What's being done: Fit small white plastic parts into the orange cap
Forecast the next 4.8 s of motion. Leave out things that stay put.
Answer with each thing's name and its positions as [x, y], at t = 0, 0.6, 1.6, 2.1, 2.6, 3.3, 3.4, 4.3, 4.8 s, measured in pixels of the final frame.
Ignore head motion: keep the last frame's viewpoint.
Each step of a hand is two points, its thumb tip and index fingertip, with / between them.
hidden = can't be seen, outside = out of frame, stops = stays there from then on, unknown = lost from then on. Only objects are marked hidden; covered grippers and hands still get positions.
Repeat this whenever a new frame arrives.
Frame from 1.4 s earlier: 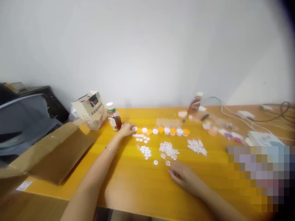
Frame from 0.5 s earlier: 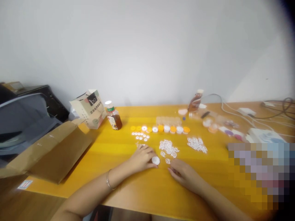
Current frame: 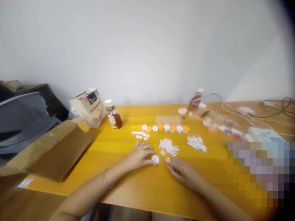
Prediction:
left hand: [156, 165]/[156, 154] [137, 145]/[138, 145] [154, 158]/[153, 158] [155, 159]/[156, 159] [152, 159]/[156, 159] [153, 161]/[158, 159] [153, 161]/[158, 159] [154, 162]/[155, 161] [155, 157]/[157, 157]
right hand: [170, 166]/[175, 173] [166, 148]/[172, 154] [160, 161]/[159, 156] [158, 162]/[155, 157] [158, 161]/[154, 157] [159, 160]/[157, 158] [159, 160]/[157, 158] [158, 160]/[158, 162] [159, 161]/[156, 161]

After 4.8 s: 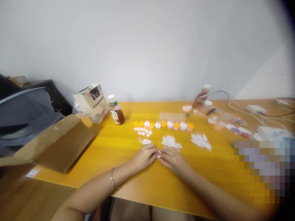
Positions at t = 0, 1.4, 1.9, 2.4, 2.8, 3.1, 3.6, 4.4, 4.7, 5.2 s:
white round cap: [159, 154] [160, 141] [159, 141] [158, 144] [157, 145] [157, 145] [157, 145] [158, 145] stops
left hand: [158, 153]/[159, 154] [150, 152]/[151, 153] [151, 151]/[150, 151] [152, 147]/[154, 146] [153, 149]/[155, 148] [152, 150]/[154, 149] [152, 151]/[156, 150] [154, 145]/[154, 142] [147, 145]/[148, 145] [148, 148]/[148, 148]
right hand: [161, 157]/[159, 157] [161, 145]/[159, 137] [160, 145]/[159, 137] [159, 147]/[157, 139] [157, 149]/[156, 141] [157, 149]/[156, 141] [158, 149]/[156, 142] [159, 147]/[158, 142] stops

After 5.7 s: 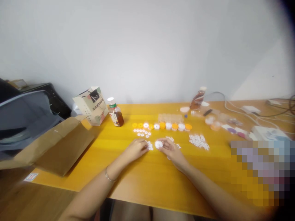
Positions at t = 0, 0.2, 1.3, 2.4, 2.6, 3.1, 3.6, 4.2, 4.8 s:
left hand: [148, 149]/[147, 149] [147, 148]/[148, 150] [145, 150]/[145, 152] [152, 144]/[153, 141] [153, 144]/[155, 144] [154, 144]/[157, 145] [155, 144]/[157, 145] [155, 144]/[157, 144] [155, 144]/[154, 142]

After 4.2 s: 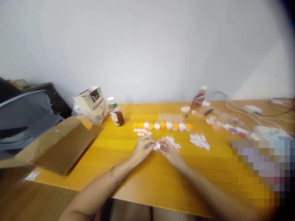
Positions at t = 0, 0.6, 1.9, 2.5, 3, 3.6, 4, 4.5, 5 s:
orange round cap: [163, 125] [163, 125] [163, 125] [163, 125] [163, 124] [151, 130] [151, 139] stops
left hand: [155, 144]/[158, 144] [155, 143]/[154, 142] [154, 145]/[155, 142] [155, 150]/[156, 142] [164, 126]/[165, 122] [149, 131]/[152, 125] [149, 141]/[151, 134] [148, 140]/[151, 135] [152, 145]/[152, 135]

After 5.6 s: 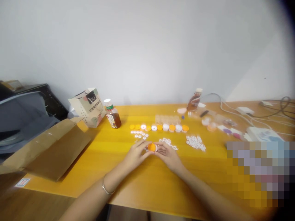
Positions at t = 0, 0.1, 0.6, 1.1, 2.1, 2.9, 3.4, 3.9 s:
orange round cap: [152, 147] [152, 148] [152, 149] [152, 149] [150, 156] [155, 166] stops
flat white perforated plastic piece: hidden hidden hidden hidden hidden hidden [190, 139] [173, 134]
left hand: [153, 153]/[153, 143] [153, 154]/[154, 144] [154, 154]/[153, 145] [153, 155]/[153, 146] [150, 160]/[153, 155] [156, 172]/[159, 166] [157, 174]/[160, 162] [155, 161]/[157, 153]
right hand: [154, 153]/[154, 145] [154, 152]/[154, 145] [154, 153]/[154, 147] [154, 154]/[153, 148] [162, 146]/[164, 142] [189, 140]/[192, 141] [188, 141]/[192, 141] [174, 137]/[175, 139]

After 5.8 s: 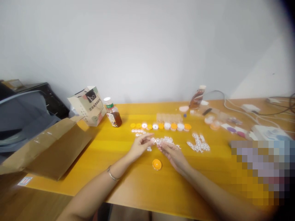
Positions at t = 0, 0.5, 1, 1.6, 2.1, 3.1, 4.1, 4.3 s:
flat white perforated plastic piece: [157, 142] [156, 144] [156, 144] [156, 144] [156, 145] [166, 136] [162, 139] [162, 139]
flat white perforated plastic piece: hidden hidden hidden hidden hidden [170, 155] [170, 171] [173, 175]
left hand: [153, 142]/[154, 135] [154, 144]/[157, 140] [155, 144]/[156, 141] [156, 145]/[156, 140] [156, 145]/[156, 142] [160, 155]/[171, 159] [169, 173]/[167, 169] [172, 177]/[173, 170]
right hand: [162, 144]/[160, 144] [160, 146]/[157, 145] [159, 146]/[157, 144] [159, 146]/[157, 145] [159, 147]/[157, 147] [168, 139]/[169, 135] [165, 141]/[166, 136] [164, 141]/[165, 137]

